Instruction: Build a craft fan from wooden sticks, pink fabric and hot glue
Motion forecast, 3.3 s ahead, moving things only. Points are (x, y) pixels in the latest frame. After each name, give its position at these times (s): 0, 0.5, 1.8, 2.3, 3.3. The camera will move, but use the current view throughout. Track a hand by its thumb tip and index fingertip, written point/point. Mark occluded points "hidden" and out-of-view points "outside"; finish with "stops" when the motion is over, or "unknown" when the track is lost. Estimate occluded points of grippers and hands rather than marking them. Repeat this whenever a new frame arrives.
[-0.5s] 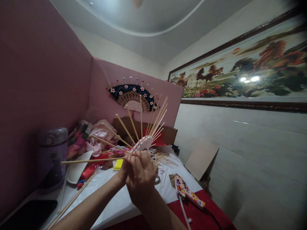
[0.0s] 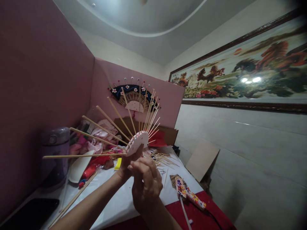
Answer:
pink semicircular fan with wooden stick ribs: (140, 142) (138, 142) (145, 144) (130, 132) (134, 132)
right hand: (136, 167)/(131, 166) (143, 160)/(141, 164) (151, 161)/(146, 155) (152, 158)/(147, 160) (139, 160)/(141, 155)

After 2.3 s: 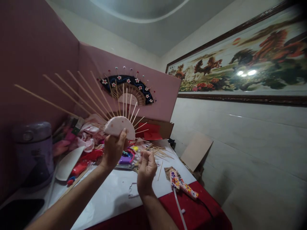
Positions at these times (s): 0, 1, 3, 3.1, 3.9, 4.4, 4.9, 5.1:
pink semicircular fan with wooden stick ribs: (120, 126) (124, 127) (143, 139) (143, 139) (159, 147) (150, 149) (144, 155) (143, 156)
left hand: (127, 131)/(128, 144) (126, 129)/(127, 136) (145, 147)/(142, 153) (145, 147)/(142, 153) (151, 153)/(149, 154) (127, 155)/(126, 154) (120, 160)/(120, 160) (119, 161)/(119, 162)
right hand: (145, 153)/(139, 155) (131, 155)/(133, 150) (143, 147)/(141, 151) (144, 147)/(142, 151) unknown

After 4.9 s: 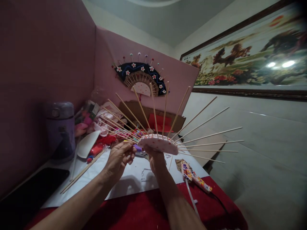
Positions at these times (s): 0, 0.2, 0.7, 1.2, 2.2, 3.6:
left hand: (135, 144)/(134, 144) (134, 144)/(133, 145) (129, 146)/(131, 146) (139, 148)/(138, 149) (134, 147)/(136, 145) (134, 147)/(137, 151)
right hand: (143, 145)/(147, 141) (142, 147)/(147, 141) (139, 150)/(143, 143) (147, 144)/(149, 142) (146, 144)/(149, 140) (150, 142)/(152, 141)

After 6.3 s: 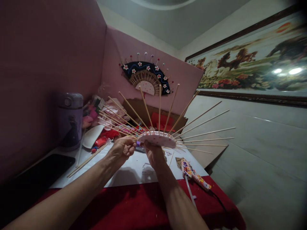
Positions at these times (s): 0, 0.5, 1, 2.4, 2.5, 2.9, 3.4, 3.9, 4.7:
left hand: (135, 142)/(134, 141) (137, 140)/(136, 140) (136, 141)/(134, 141) (132, 133)/(128, 142) (134, 132)/(129, 143) (140, 135)/(141, 136) (134, 131)/(137, 140) (138, 139)/(139, 135) (141, 137)/(137, 139)

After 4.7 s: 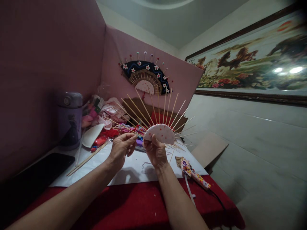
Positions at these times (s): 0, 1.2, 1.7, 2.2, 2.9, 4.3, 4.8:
left hand: (140, 136)/(136, 138) (157, 163)/(150, 167) (148, 143)/(142, 145) (155, 168)/(147, 172) (148, 150)/(142, 149) (144, 145)/(137, 151) (141, 149)/(136, 153)
right hand: (152, 133)/(152, 133) (158, 134)/(153, 136) (155, 136)/(153, 135) (152, 135)/(152, 134) (150, 134)/(153, 134) (147, 133)/(147, 137) (148, 134)/(148, 137)

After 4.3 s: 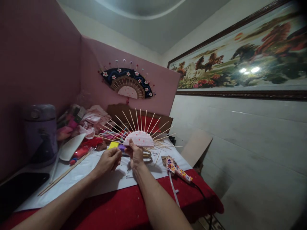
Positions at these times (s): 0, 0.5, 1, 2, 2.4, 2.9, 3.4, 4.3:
pink semicircular fan with wooden stick ribs: (139, 138) (139, 138) (139, 139) (142, 141) (137, 142) (137, 142) (135, 145) (132, 145)
left hand: (125, 151)/(120, 158) (123, 155)/(119, 160) (122, 152)/(119, 157) (120, 148)/(115, 154) (119, 150)/(116, 155) (120, 149)/(116, 156) (117, 147)/(115, 154) (115, 145)/(114, 157)
right hand: (129, 139)/(130, 143) (130, 139)/(131, 143) (129, 140)/(131, 143) (134, 137)/(132, 142) (129, 139)/(128, 144) (131, 139)/(128, 142) (128, 139)/(119, 150) (144, 135)/(135, 141)

